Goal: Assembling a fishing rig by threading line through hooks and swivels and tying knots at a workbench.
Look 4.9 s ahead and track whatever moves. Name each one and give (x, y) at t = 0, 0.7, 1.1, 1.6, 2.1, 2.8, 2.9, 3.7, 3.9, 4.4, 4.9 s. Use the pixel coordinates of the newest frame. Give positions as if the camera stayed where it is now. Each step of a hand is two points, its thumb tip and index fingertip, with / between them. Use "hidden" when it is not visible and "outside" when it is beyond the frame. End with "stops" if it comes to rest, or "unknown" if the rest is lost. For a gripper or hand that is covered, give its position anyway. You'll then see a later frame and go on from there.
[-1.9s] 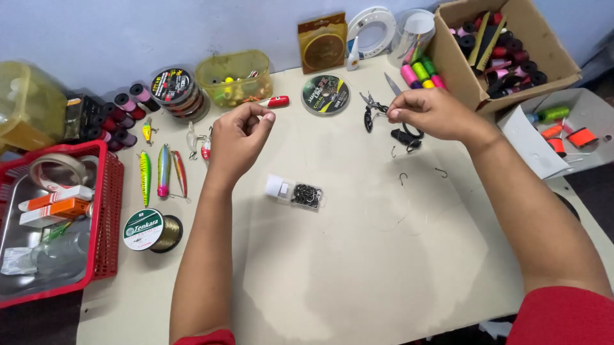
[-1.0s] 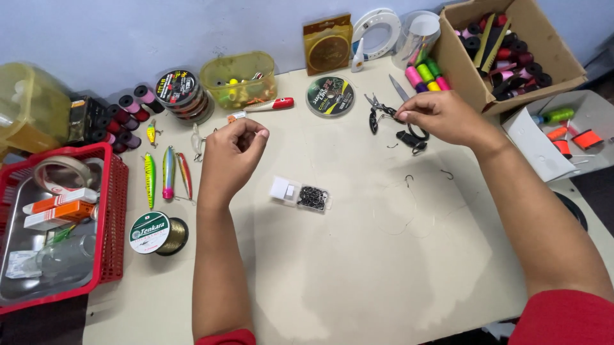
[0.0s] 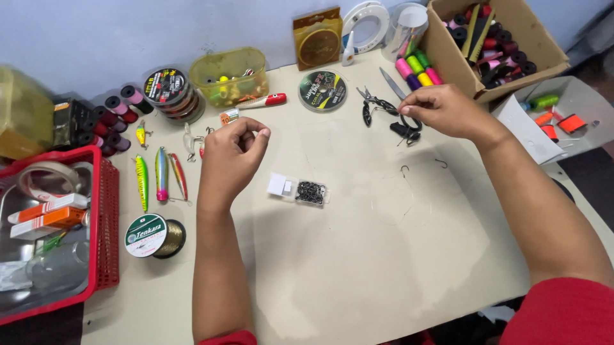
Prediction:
clear fishing line: (334, 121) (308, 126) (325, 120) (337, 115) (359, 113) (344, 119) (328, 121) (323, 129) (319, 127) (326, 122) (320, 126)
black fishing hook: (399, 143) (400, 152) (400, 160) (401, 156) (453, 142) (431, 152) stops
left hand: (263, 135)/(266, 134) (292, 133)/(294, 131) (307, 122)/(309, 121) (278, 124)/(282, 124) (290, 126)/(290, 132) (301, 129)/(303, 129) (306, 131)/(308, 129) (307, 133)/(309, 130) (302, 131)/(302, 129) (311, 126)/(313, 127) (312, 128)/(316, 126)
right hand: (405, 113)/(402, 113) (327, 128)/(316, 114) (345, 119)/(341, 116) (397, 114)/(393, 112) (429, 103)/(425, 104) (390, 108)/(383, 100) (358, 115)/(350, 100) (345, 117)/(346, 94) (452, 62)/(423, 47) (356, 116)/(348, 85) (324, 128)/(322, 123)

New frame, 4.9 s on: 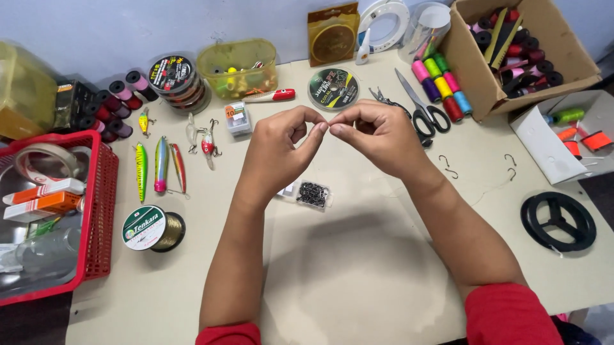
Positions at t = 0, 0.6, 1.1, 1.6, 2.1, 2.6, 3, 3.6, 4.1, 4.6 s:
clear fishing line: (328, 127) (319, 113) (321, 115) (331, 119) (342, 130) (344, 133) (342, 128) (337, 122) (333, 122) (349, 116)
left hand: (320, 128)/(324, 126) (314, 117)/(314, 120) (308, 120)/(313, 116) (321, 121)/(326, 117) (341, 137)/(354, 99) (342, 139)/(341, 150) (335, 129)/(336, 140) (326, 126)/(331, 120) (332, 129)/(333, 126) (321, 133)/(324, 124)
right hand: (332, 128)/(330, 123) (324, 110)/(326, 113) (331, 120)/(327, 113) (336, 121)/(339, 112) (337, 131)/(339, 126) (345, 127)/(347, 124) (343, 123)/(350, 122) (347, 122)/(342, 120) (339, 121)/(334, 123) (363, 99)/(359, 103)

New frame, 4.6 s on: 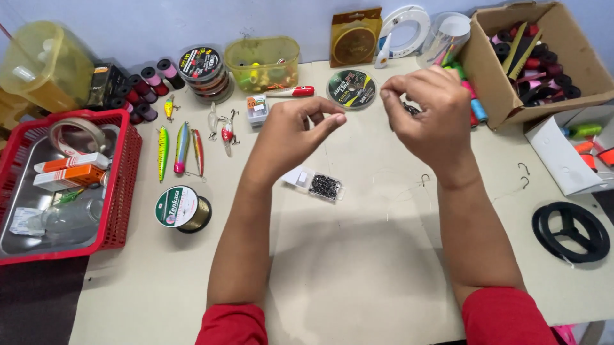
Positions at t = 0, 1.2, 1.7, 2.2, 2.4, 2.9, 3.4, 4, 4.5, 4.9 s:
Tenkara fishing line spool: (182, 209) (158, 200) (150, 198) (65, 242) (105, 233) (182, 216) (171, 213) stops
clear fishing line: (369, 103) (413, 81) (419, 78) (508, 47) (513, 44) (453, 64) (404, 86) (362, 103) (385, 84) (359, 102)
left hand: (342, 118)/(345, 110) (162, 192)/(156, 184) (143, 186)/(142, 183) (39, 231)/(49, 207) (105, 228)/(102, 202) (191, 211)/(191, 194) (275, 142)/(279, 135) (358, 106)/(358, 103) (342, 99)/(342, 104) (355, 101)/(354, 106)
right hand: (385, 88)/(381, 91) (422, 75)/(417, 82) (429, 75)/(422, 82) (523, 50)/(513, 54) (529, 46)/(519, 45) (463, 60)/(456, 63) (414, 80)/(410, 85) (368, 97)/(364, 96) (427, 69)/(429, 60) (362, 103)/(365, 98)

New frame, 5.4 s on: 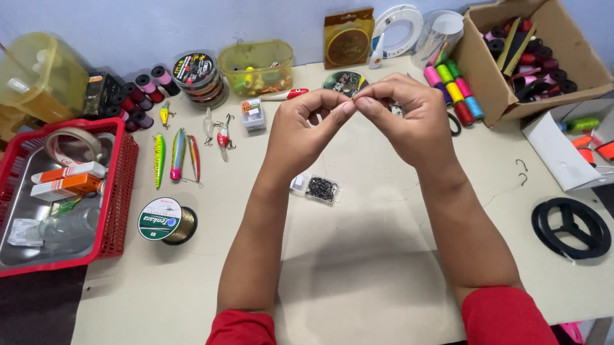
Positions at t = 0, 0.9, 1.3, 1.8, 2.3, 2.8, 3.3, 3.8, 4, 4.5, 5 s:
clear fishing line: (355, 102) (362, 100) (364, 111) (368, 110) (359, 107) (388, 114) (377, 125) (378, 122) (377, 123) (375, 126) (392, 122)
left hand: (352, 108)/(353, 104) (356, 107)/(360, 109) (360, 115)/(365, 119) (367, 118)/(370, 118) (362, 109)/(367, 115) (324, 148)/(327, 151) (316, 182)/(314, 185) (311, 180)/(313, 183) (307, 177)/(313, 179) (309, 183)/(309, 187) (308, 174)/(312, 183)
right hand: (359, 100)/(357, 98) (372, 90)/(359, 80) (365, 114)/(366, 108) (365, 106)/(373, 105) (367, 106)/(357, 98) (397, 111)/(391, 110) (381, 121)/(375, 103) (380, 120)/(386, 107) (378, 122)/(387, 109) (377, 125)/(386, 114) (392, 121)/(406, 111)

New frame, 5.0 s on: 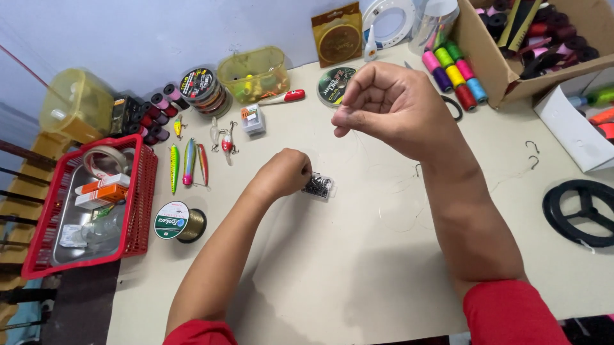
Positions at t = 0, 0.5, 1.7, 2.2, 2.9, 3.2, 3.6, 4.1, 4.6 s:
clear fishing line: (336, 119) (343, 117) (315, 101) (314, 101) (309, 106) stops
black fishing hook: hidden hidden (310, 106) (311, 119) (305, 103) stops
left hand: (299, 173)/(305, 181) (297, 170)/(307, 173) (305, 117)/(301, 112) (306, 123)/(292, 77) (295, 102)/(306, 97) (297, 105)/(308, 102) stops
right hand: (334, 118)/(348, 107) (341, 117)/(358, 106) (317, 95)/(326, 72) (320, 94)/(327, 69) (315, 108)/(320, 94) (317, 107)/(319, 96) (319, 107)/(322, 95) (317, 109)/(319, 97) (319, 106)/(323, 84)

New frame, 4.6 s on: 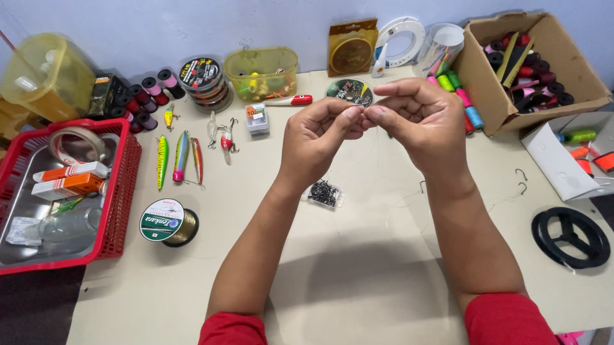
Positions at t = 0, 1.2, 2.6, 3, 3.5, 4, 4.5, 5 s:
clear fishing line: (365, 112) (361, 108) (368, 102) (367, 109) (363, 110) (361, 121) (377, 108) (385, 102)
left hand: (357, 109)/(363, 109) (343, 105)/(346, 100) (354, 111)/(354, 93) (350, 111)/(353, 89) (351, 116)/(350, 86) (355, 125)/(362, 99) (354, 122)/(363, 118) (352, 113)/(355, 109)
right hand: (374, 110)/(379, 89) (372, 105)/(373, 94) (375, 100)/(374, 97) (392, 91)/(375, 101) (371, 113)/(361, 102) (363, 116)/(363, 115) (381, 106)/(382, 89) (388, 99)/(393, 91)

